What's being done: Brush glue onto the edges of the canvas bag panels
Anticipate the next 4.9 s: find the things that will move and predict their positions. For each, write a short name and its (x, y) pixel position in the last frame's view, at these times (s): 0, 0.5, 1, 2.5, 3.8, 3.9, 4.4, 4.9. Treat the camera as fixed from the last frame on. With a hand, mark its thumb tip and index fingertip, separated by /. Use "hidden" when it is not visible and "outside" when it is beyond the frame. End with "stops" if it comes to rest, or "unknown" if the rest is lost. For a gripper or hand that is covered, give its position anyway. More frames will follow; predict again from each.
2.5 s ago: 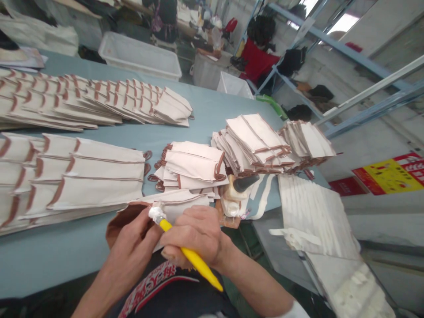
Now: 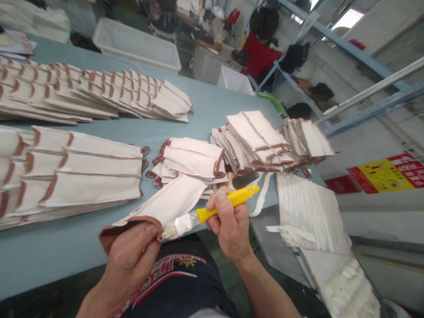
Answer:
yellow-handled glue brush: (209, 211) (186, 177) (196, 185) (212, 211) (234, 256) (246, 244) (221, 254) (227, 220)
cream canvas bag panel with brown trim: (156, 212) (162, 224) (168, 222) (179, 234) (186, 226) (178, 214) (168, 207) (165, 210)
left hand: (152, 233)/(160, 244) (158, 249)/(176, 260) (146, 266)/(151, 243) (164, 219)/(173, 212) (167, 223)/(165, 238) (163, 223)/(159, 245) (154, 229)/(160, 240) (154, 231)/(158, 246)
right hand: (212, 191)/(202, 213) (177, 182)/(170, 181) (191, 187)/(181, 186) (183, 205)/(182, 215) (223, 272)/(207, 255) (229, 255)/(213, 246) (206, 250)/(197, 256) (224, 212)/(202, 228)

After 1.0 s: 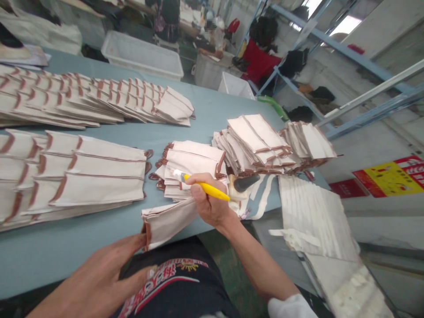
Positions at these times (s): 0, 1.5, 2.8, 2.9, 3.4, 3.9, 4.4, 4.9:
yellow-handled glue brush: (199, 185) (214, 207) (234, 247) (245, 236) (222, 246) (227, 217) (211, 211) (213, 196)
cream canvas bag panel with brown trim: (171, 221) (182, 232) (188, 225) (181, 213) (171, 207) (168, 209) (166, 209) (167, 216)
left hand: (149, 264)/(155, 242) (168, 216)/(176, 212) (170, 220)/(168, 235) (166, 221)/(163, 242) (157, 227)/(163, 238) (158, 229)/(161, 243) (160, 231)/(173, 233) (160, 232)/(179, 225)
right hand: (194, 186)/(184, 185) (186, 201)/(185, 210) (223, 259)/(208, 247) (229, 245)/(214, 238) (208, 240)/(199, 248) (224, 207)/(204, 224) (221, 201)/(207, 215) (217, 185)/(202, 200)

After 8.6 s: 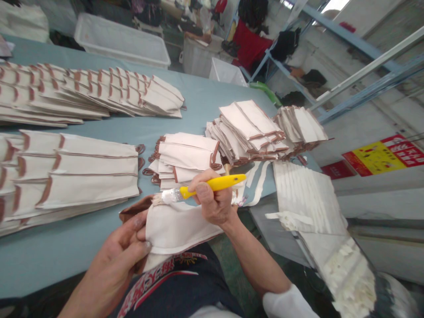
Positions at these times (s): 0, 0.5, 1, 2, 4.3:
yellow-handled glue brush: (197, 188) (190, 194) (212, 184) (191, 214) (186, 142)
cream canvas bag panel with brown trim: (174, 228) (171, 220) (173, 219) (169, 239) (153, 193)
left hand: (160, 248)/(162, 212) (168, 222)/(169, 202) (164, 228)/(160, 211) (144, 237)/(148, 222) (123, 233)/(132, 213)
right hand: (194, 185)/(185, 191) (184, 190)/(180, 196) (206, 184)/(199, 184) (163, 239)/(167, 236) (185, 132)/(178, 141)

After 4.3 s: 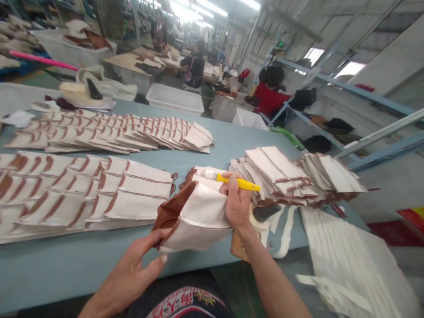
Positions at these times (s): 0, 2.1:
yellow-handled glue brush: (229, 180) (231, 206)
cream canvas bag panel with brown trim: (195, 217) (155, 192)
left hand: (165, 250)/(169, 233) (152, 180)/(147, 173)
right hand: (231, 174)/(220, 178) (234, 200)/(227, 204)

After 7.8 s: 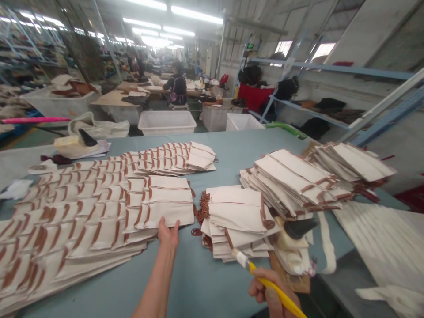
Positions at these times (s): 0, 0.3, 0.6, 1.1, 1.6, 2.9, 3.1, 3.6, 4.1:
yellow-handled glue brush: hidden hidden (272, 294) (340, 316) outside (380, 286) (349, 277) (295, 278) (304, 283)
cream canvas bag panel with brown trim: (235, 208) (235, 208) (235, 208) (235, 208) (238, 201) (235, 250) (253, 284) outside outside
left hand: (163, 211)/(163, 212) (162, 225)/(161, 227) unknown

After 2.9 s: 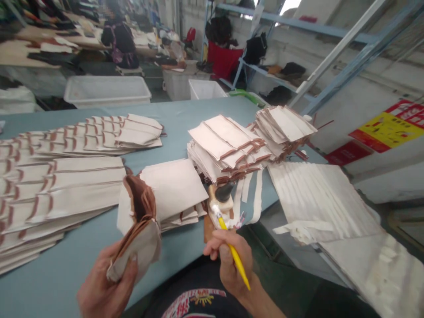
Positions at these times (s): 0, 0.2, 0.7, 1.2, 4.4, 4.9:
yellow-handled glue brush: (229, 243) (204, 241) (142, 257) (146, 261) (232, 239) (246, 243)
cream canvas bag panel with brown trim: (138, 231) (133, 263) (115, 303) (92, 314) hidden hidden
left hand: (127, 252)/(126, 243) (121, 271)/(121, 272) outside/(121, 312) outside/(84, 317) unknown
right hand: (223, 245)/(211, 237) (190, 244)/(180, 241) (115, 268)/(105, 272) (116, 272)/(112, 273) (231, 243)/(225, 239) (240, 243)/(238, 242)

